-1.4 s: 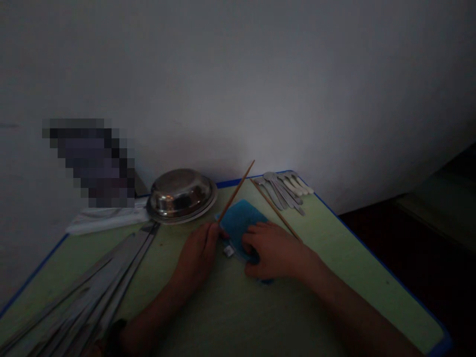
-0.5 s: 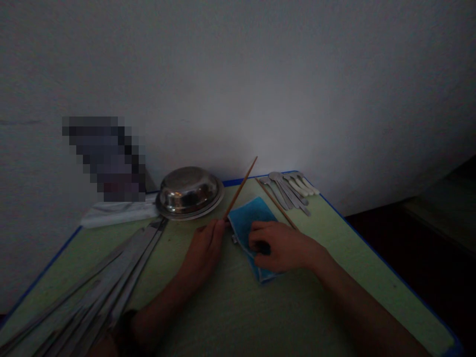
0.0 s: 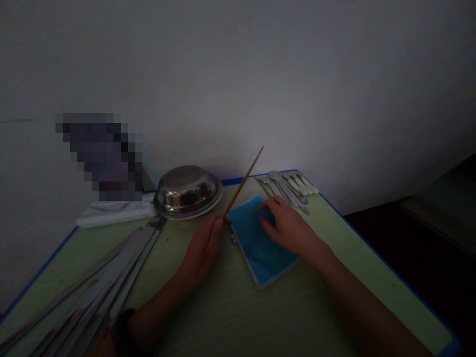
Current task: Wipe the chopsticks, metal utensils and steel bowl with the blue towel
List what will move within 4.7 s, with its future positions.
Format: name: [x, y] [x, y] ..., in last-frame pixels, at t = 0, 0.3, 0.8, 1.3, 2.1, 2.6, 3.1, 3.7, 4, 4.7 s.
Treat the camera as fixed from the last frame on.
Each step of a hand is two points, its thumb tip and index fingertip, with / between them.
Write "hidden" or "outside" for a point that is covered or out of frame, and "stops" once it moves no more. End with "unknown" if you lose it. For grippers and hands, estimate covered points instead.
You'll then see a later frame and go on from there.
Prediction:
blue towel: [263, 243] [263, 242] [289, 182] [234, 202] [270, 229] [242, 217] [243, 234] [238, 222] [241, 216] [253, 209]
wooden chopstick: [241, 186] [247, 199] [249, 196] [259, 173] [261, 193] [263, 195] [272, 200] [270, 192] [275, 191] [285, 192]
left hand: [222, 221]/[231, 223] [226, 224]/[236, 226] [228, 225]/[229, 248] [230, 227]/[230, 251] [234, 231]/[232, 250] [240, 238]/[242, 251] [240, 255]/[245, 258] [242, 247]/[250, 247] [245, 251]/[245, 257] [248, 253]/[239, 274]
right hand: [264, 219]/[260, 211] [267, 224]/[266, 209] [278, 192]/[278, 190] [256, 222]/[248, 209] [273, 196]/[260, 205] [249, 214]/[244, 208] [261, 199]/[254, 216] [251, 206]/[247, 205] [256, 203]/[250, 200] [279, 194]/[268, 195]

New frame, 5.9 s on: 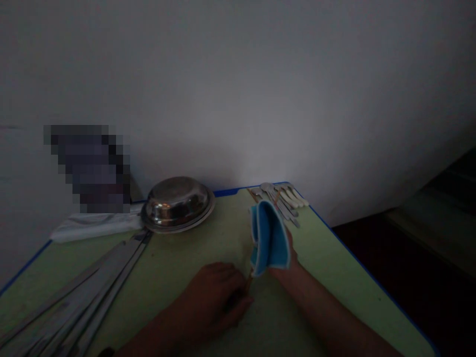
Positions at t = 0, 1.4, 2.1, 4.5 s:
blue towel: hidden [196, 184] [189, 187] [242, 219]
wooden chopstick: [250, 280] [157, 260] [125, 270] [177, 215]
left hand: [248, 301]/[241, 306] [175, 238]/[184, 244] [165, 236]/[175, 247] [118, 233]/[142, 213]

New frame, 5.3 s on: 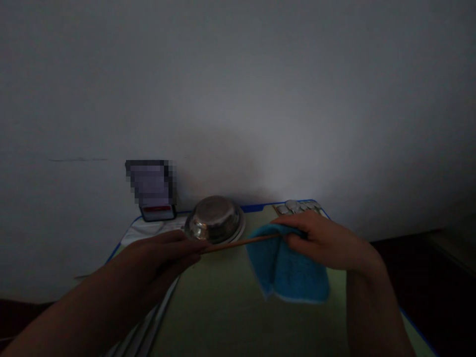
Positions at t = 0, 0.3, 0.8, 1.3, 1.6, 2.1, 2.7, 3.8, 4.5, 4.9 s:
blue towel: [287, 266] [289, 265] [283, 255] [278, 216] [265, 200] [267, 213] [246, 216] [244, 215] [234, 216] [238, 242]
wooden chopstick: [232, 245] [231, 245] [230, 245] [227, 229] [219, 213] [234, 218] [245, 211] [267, 216] [240, 196] [238, 201]
left hand: [200, 256]/[217, 247] [202, 257]/[217, 248] [203, 256]/[221, 246] [195, 245]/[198, 249] [201, 239]/[204, 244] [217, 241]/[220, 246] [234, 240]/[231, 245] [257, 253]/[249, 246] [235, 230]/[230, 239] [232, 229]/[229, 238]
right hand: [287, 239]/[273, 243] [283, 238]/[274, 242] [275, 231]/[274, 239] [286, 192]/[289, 207] [285, 184]/[272, 185] [278, 191]/[257, 189] [263, 194]/[246, 197] [260, 202]/[241, 207] [249, 211]/[247, 191] [256, 228]/[252, 226]

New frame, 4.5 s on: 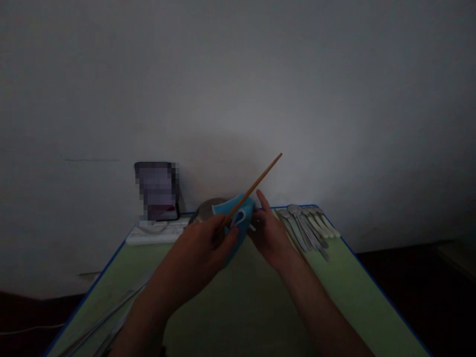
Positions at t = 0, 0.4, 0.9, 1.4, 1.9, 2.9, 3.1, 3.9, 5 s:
blue towel: [238, 218] [241, 243] [265, 230] [271, 222] [265, 216] [249, 254] [251, 247] [239, 246] [237, 272]
wooden chopstick: [244, 198] [242, 204] [237, 206] [239, 218] [253, 220] [290, 224] [284, 207] [261, 205] [253, 212]
left hand: [239, 231]/[233, 240] [236, 230]/[232, 239] [227, 225]/[229, 229] [230, 232]/[233, 234] [232, 242]/[238, 244] [211, 252]/[203, 262] [211, 239]/[215, 227] [230, 249]/[218, 258] [241, 233]/[245, 229]
right hand: [252, 213]/[251, 194] [259, 230]/[255, 229] [278, 214]/[274, 214] [287, 205]/[283, 206] [282, 200]/[282, 194] [276, 239]/[271, 226] [272, 221]/[267, 211] [252, 217]/[244, 212] [247, 224]/[243, 220]

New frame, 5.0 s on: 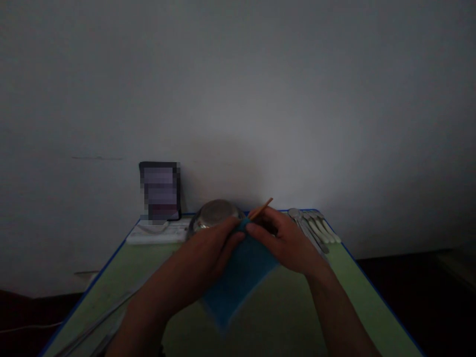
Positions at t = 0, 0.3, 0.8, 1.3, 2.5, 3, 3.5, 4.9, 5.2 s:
blue towel: [238, 276] [242, 269] [246, 273] [254, 268] [246, 264] [246, 255] [251, 248] stops
wooden chopstick: [254, 215] [258, 217] [259, 223] [240, 252] [286, 237] [285, 229] [290, 224] [211, 234] [211, 235]
left hand: [243, 236]/[246, 232] [245, 239]/[249, 233] [251, 246]/[251, 244] [249, 252]/[246, 253] [222, 259]/[235, 246] [214, 254]/[225, 242] [220, 247]/[214, 254] [225, 241]/[212, 250] [229, 238]/[217, 232]
right hand: [248, 228]/[245, 224] [253, 235]/[248, 228] [256, 237]/[251, 229] [261, 229]/[256, 224] [268, 251]/[268, 241] [275, 240]/[272, 231] [278, 237]/[278, 223] [274, 234]/[280, 225] [274, 233]/[278, 225]

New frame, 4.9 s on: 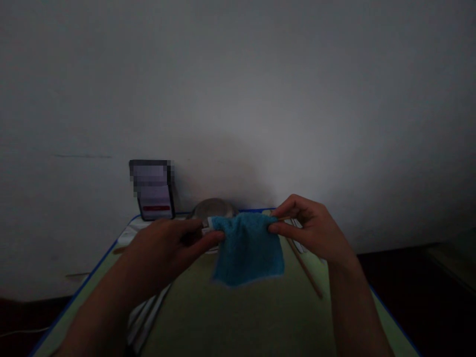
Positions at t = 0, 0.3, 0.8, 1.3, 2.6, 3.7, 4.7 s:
blue towel: [248, 249] [247, 247] [247, 247] [248, 248] [249, 249] [252, 242] [247, 224]
wooden chopstick: [205, 231] [205, 232] [205, 233] [205, 233] [206, 234] [209, 235] [271, 185]
left hand: [220, 238]/[207, 248] [224, 235]/[211, 229] [224, 235]/[226, 217] [224, 235]/[227, 224] [225, 236]/[227, 228] [227, 238]/[227, 216] [227, 224]/[231, 233]
right hand: [270, 230]/[275, 220] [269, 229]/[273, 220] [267, 230]/[271, 220] [268, 229]/[271, 220] [267, 228]/[271, 220] [280, 229]/[281, 217] [265, 193]/[258, 196]

